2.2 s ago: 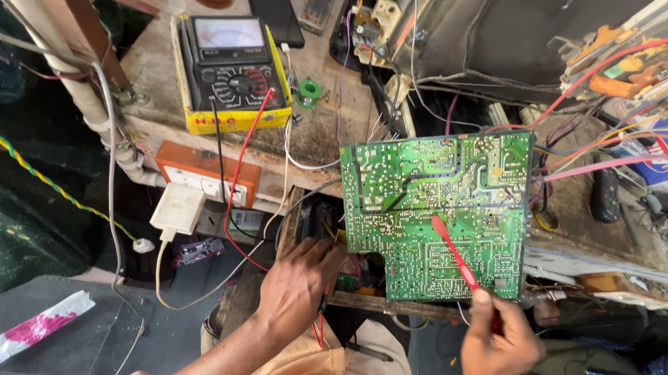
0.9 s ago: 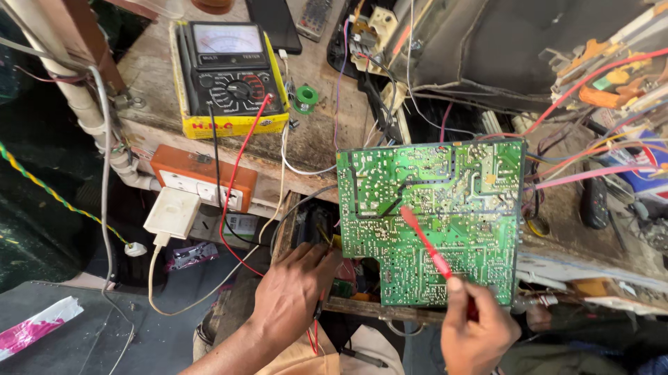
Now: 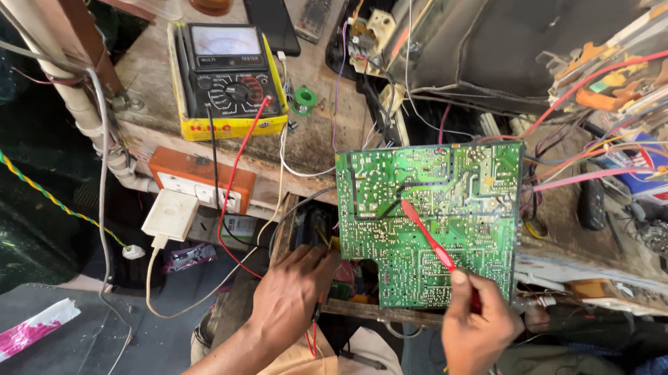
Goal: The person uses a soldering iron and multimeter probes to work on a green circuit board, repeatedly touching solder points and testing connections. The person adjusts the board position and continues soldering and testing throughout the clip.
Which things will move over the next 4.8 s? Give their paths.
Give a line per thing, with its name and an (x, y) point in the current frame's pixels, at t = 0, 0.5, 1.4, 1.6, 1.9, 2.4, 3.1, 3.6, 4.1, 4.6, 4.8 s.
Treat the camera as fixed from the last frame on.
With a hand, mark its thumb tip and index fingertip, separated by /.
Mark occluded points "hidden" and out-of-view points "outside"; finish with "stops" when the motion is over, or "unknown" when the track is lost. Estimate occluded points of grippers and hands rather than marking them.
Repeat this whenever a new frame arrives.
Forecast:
red toothbrush: (438, 249) (448, 240) (449, 229) (408, 234) (413, 234) (453, 217) (427, 211) (450, 208) (477, 224) (565, 292) (528, 298)
right hand: (447, 282)/(452, 285) (456, 270)/(461, 269) (449, 265)/(450, 268) (438, 259)/(439, 265) (446, 257)/(448, 260) (462, 247)/(462, 253) (459, 240)/(460, 243) (467, 244)/(468, 247) (493, 265)/(494, 263) (566, 335)/(548, 341) (545, 324)/(543, 329)

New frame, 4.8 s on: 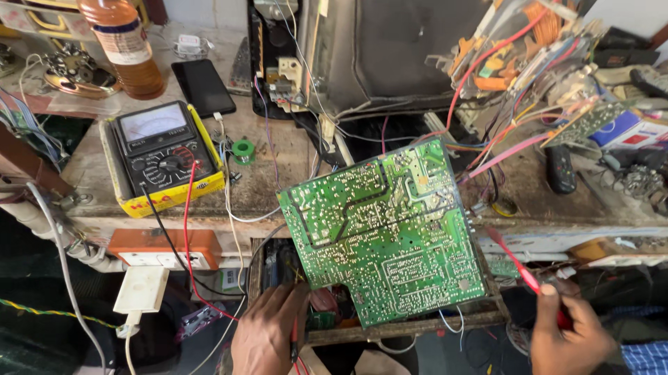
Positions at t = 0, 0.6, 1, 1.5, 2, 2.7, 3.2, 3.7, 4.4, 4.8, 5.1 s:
left hand: (297, 308)/(301, 280) (301, 302)/(303, 279) (298, 306)/(301, 277) (299, 306)/(300, 280) (295, 314)/(299, 277) (302, 313)/(300, 277) (304, 325)/(309, 283) (304, 323)/(310, 285) (292, 315)/(307, 282) stops
right hand: (545, 295)/(547, 300) (455, 290)/(460, 277) (455, 290)/(459, 276) (454, 289)/(459, 279) (454, 292)/(460, 280) (455, 284)/(465, 274) (455, 286)/(458, 267) (458, 289)/(458, 266) (463, 277)/(466, 262) (458, 280)/(459, 267) (452, 285)/(454, 271)

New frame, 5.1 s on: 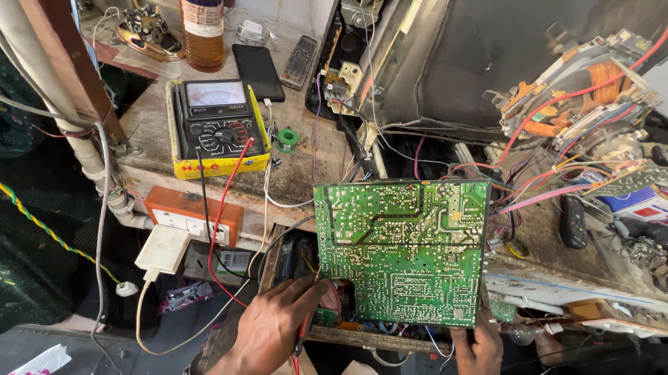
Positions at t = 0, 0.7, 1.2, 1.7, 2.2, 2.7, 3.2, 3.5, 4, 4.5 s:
green circuit board: (402, 251) (409, 243) (407, 238) (404, 237) (408, 259) stops
black and grey multimeter probe: outside outside outside outside outside hidden hidden hidden (445, 331) (458, 319)
left hand: (299, 311)/(319, 279) (309, 305)/(327, 277) (325, 303)/(329, 282) (316, 305)/(325, 282) (309, 311)/(324, 279) (303, 315)/(320, 282) (306, 323)/(318, 281) (314, 330)/(319, 286) (314, 313)/(319, 291) (315, 313)/(320, 290)
right hand: (453, 316)/(456, 303) (451, 310)/(459, 303) (468, 312)/(472, 328) (469, 320)/(467, 315) (488, 374)/(485, 355) outside/(362, 370) outside/(376, 369) (380, 367)/(382, 365) (442, 358)/(445, 340) (461, 354)/(459, 328)

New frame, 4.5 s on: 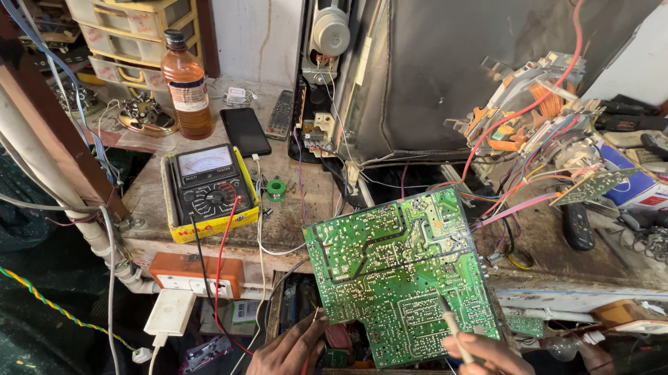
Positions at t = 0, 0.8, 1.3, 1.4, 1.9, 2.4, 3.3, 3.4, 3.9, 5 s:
black and grey multimeter probe: (454, 328) (445, 311) (412, 258) stops
right hand: (474, 367)/(467, 340) (442, 315)/(450, 293) (399, 243)/(398, 227) stops

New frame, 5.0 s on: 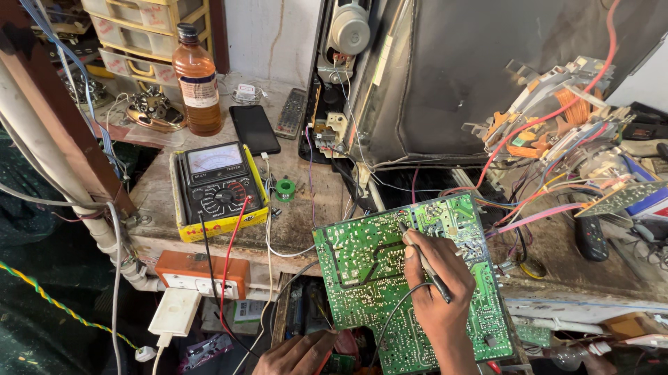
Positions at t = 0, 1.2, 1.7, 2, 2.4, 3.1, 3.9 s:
red multimeter probe: (325, 360) (322, 354) (319, 306) (354, 269) (359, 262) (359, 262) (359, 256)
left hand: (326, 355)/(329, 331) (325, 348)/(325, 328) (337, 292)/(331, 272) (372, 256)/(370, 236) (377, 249)/(377, 232) stops

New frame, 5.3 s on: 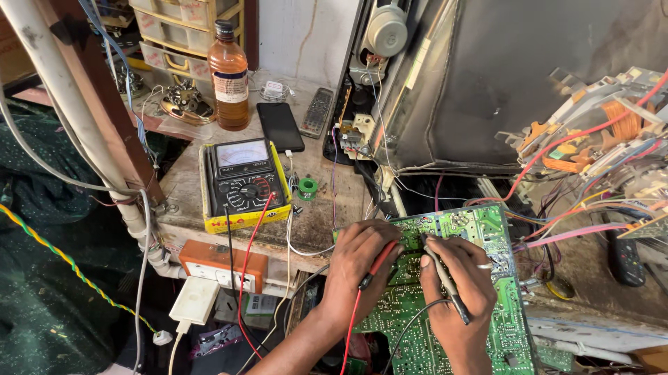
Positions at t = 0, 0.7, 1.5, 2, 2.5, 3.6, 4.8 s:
red multimeter probe: (380, 262) (380, 263) (384, 259) (384, 258) (384, 258) (359, 261) (367, 270)
black and grey multimeter probe: (446, 280) (444, 281) (447, 277) (447, 276) (446, 276) (447, 293) (460, 307)
left hand: (398, 252)/(398, 236) (401, 252)/(401, 235) (403, 250)/(402, 237) (402, 251)/(402, 236) (403, 252)/(401, 237) (379, 246)/(376, 230) (387, 255)/(387, 240)
right hand: (426, 258)/(431, 241) (424, 259)/(429, 241) (428, 254)/(432, 236) (428, 253)/(433, 234) (428, 254)/(433, 235) (429, 269)/(435, 250) (445, 285)/(456, 269)

